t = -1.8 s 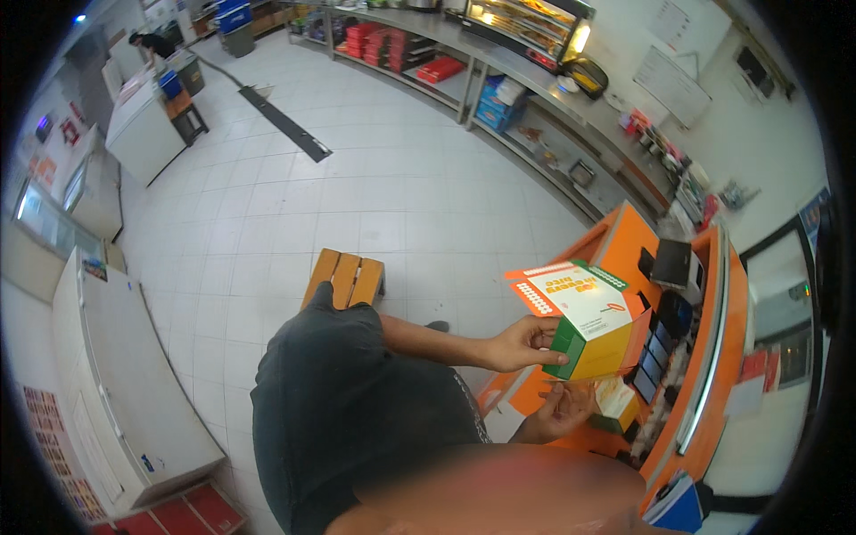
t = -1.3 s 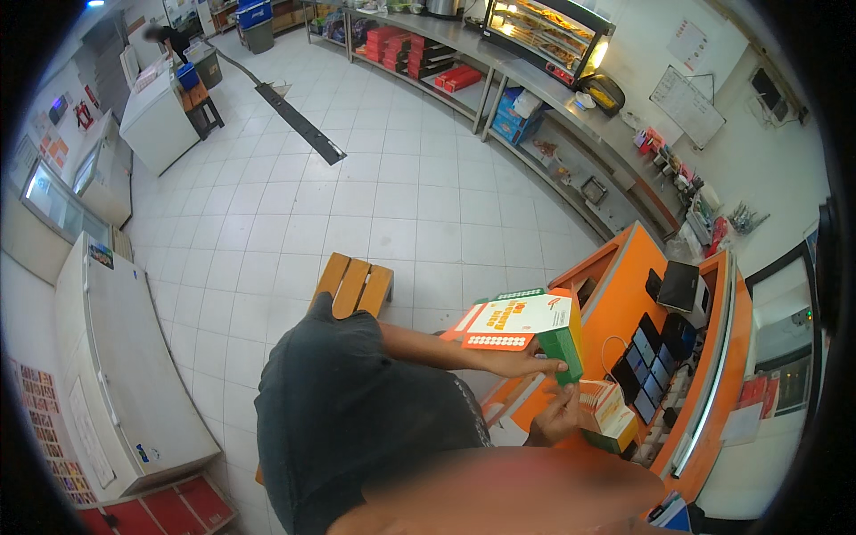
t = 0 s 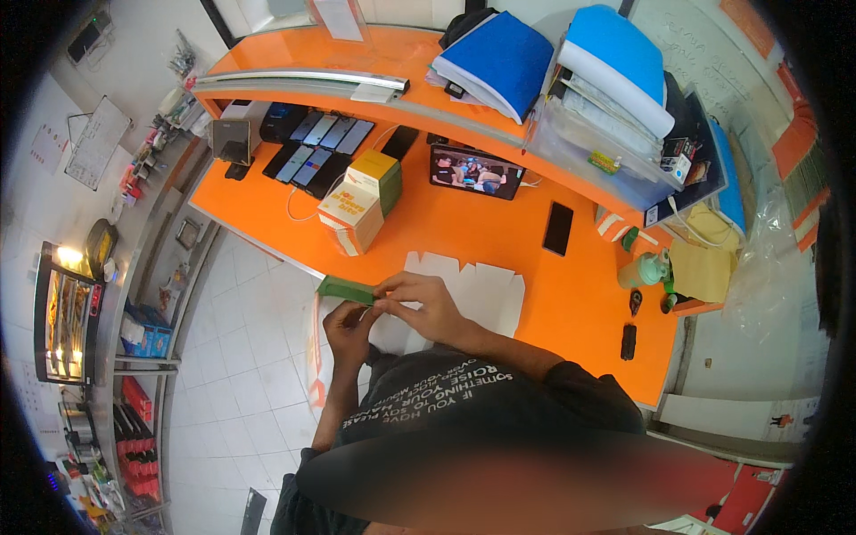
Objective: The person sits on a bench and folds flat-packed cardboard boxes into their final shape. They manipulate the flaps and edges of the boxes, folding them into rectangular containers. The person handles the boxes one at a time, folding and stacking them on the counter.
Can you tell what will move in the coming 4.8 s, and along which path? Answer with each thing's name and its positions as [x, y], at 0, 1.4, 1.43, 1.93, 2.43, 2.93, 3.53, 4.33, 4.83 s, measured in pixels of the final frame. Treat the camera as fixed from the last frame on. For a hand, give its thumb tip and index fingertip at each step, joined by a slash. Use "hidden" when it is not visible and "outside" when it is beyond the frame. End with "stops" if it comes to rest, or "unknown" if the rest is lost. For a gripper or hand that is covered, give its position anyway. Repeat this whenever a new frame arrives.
printed cardboard food box: [342, 305] [328, 282] [326, 285] [327, 293] [348, 308] [321, 314] [323, 308] [322, 305] [344, 270]
left hand: [376, 308]/[371, 298] [358, 302]/[352, 291] [358, 302]/[352, 291] [353, 315]/[350, 293] [335, 334]/[345, 338] [327, 337]/[334, 326] [347, 324]/[337, 306] [288, 323]/[309, 295] [306, 310]/[323, 295]
right hand: [384, 313]/[375, 304] [367, 296]/[370, 288] [367, 296]/[369, 289] [360, 318]/[349, 303] [361, 354]/[342, 298] [368, 313]/[360, 294] [364, 312]/[359, 304] [369, 295]/[363, 269] [374, 286]/[377, 282]

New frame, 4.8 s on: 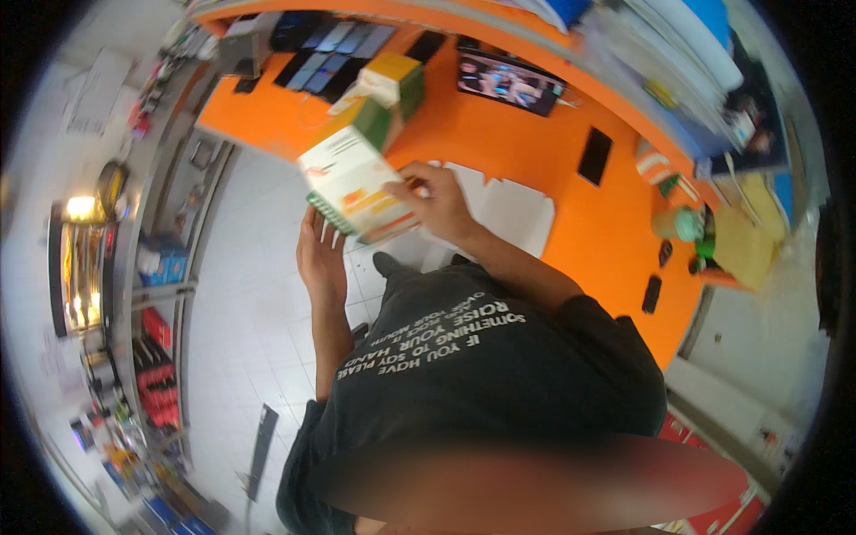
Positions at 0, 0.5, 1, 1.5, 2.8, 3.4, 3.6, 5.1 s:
printed cardboard food box: [352, 178] [318, 201] [332, 204] [311, 162] [313, 146] [309, 168] [308, 175] [341, 180]
left hand: [308, 223]/[328, 206] [310, 213]/[317, 192] [340, 212]/[335, 187] [327, 178]/[333, 164] [283, 142]/[310, 135] [320, 174]/[324, 162] [321, 179]/[324, 168] [326, 181]/[337, 154]
right hand: [384, 196]/[388, 192] [378, 238]/[369, 201] [375, 208]/[384, 190] [343, 176]/[341, 162] [318, 183]/[316, 176] [316, 177]/[317, 169] [313, 183]/[314, 181] [358, 178]/[367, 164]

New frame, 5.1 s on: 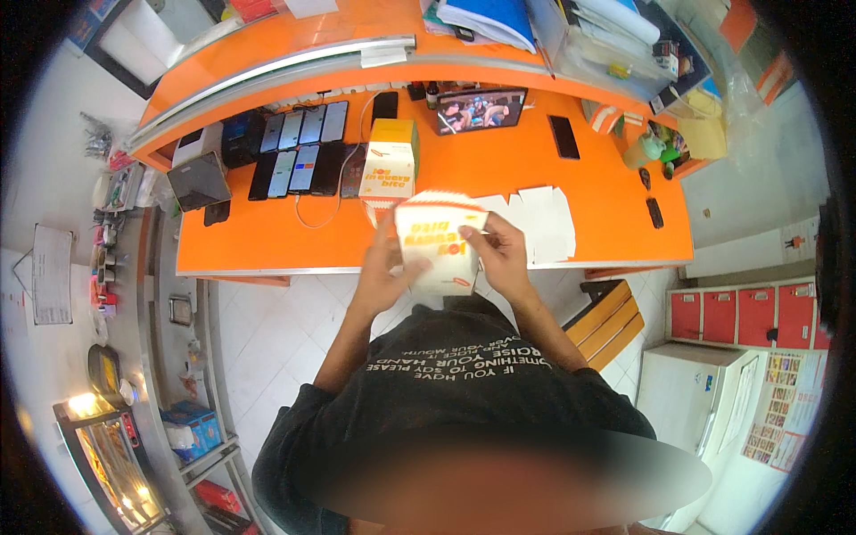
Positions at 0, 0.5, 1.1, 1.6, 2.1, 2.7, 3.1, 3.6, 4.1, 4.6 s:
printed cardboard food box: [439, 246] [437, 198] [383, 174] [403, 179] [409, 193] [550, 204] [621, 216] [607, 179] [587, 155] [586, 145]
stack of folded food boxes: [389, 163] [389, 163] [385, 205] [401, 225] [414, 244] [543, 256] [619, 254] [619, 213] [599, 189] [587, 165]
black smartphone: [563, 136] [563, 136] [563, 136] [563, 136] [563, 136] [563, 136] [563, 136] [537, 141] [454, 184] [378, 180]
left hand: [424, 254]/[420, 225] [433, 222]/[424, 194] [392, 209]/[371, 210] [406, 211]/[389, 203] [398, 227]/[404, 226] [492, 243]/[491, 224] [575, 181]/[565, 157] [543, 166]/[528, 142] [481, 206]/[446, 186] [406, 200]/[373, 192]
right hand: [460, 236]/[455, 221] [439, 203]/[456, 168] [384, 163]/[373, 137] [422, 202]/[432, 185] [426, 218]/[421, 215] [562, 238]/[543, 228] [627, 244]/[613, 235] [616, 201]/[609, 200] [598, 173]/[591, 165] [603, 176]/[596, 170]

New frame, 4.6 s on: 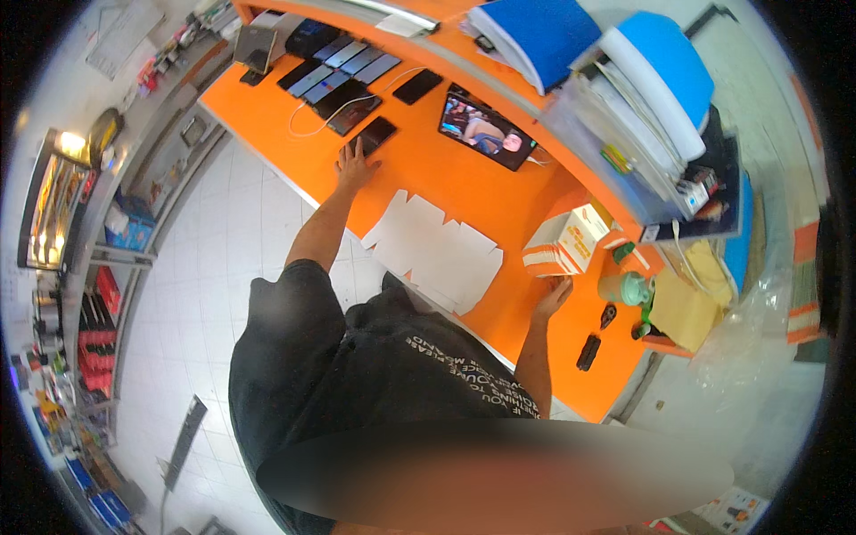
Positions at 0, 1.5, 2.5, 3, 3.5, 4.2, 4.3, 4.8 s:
black smartphone: [372, 136] [438, 113] hidden hidden hidden hidden hidden hidden
wooden slatted bench: hidden [322, 397] [327, 335] stops
left hand: [375, 165]/[355, 141] [308, 363]/[291, 382] [310, 301]/[291, 298] [294, 278]/[282, 282] [316, 238]/[312, 239] stops
right hand: [565, 277]/[566, 269] [491, 287]/[507, 265] [411, 322]/[428, 299] [403, 303]/[417, 280] [383, 209]/[388, 188] [334, 191]/[330, 172] [331, 184]/[333, 166] [329, 196]/[332, 191]

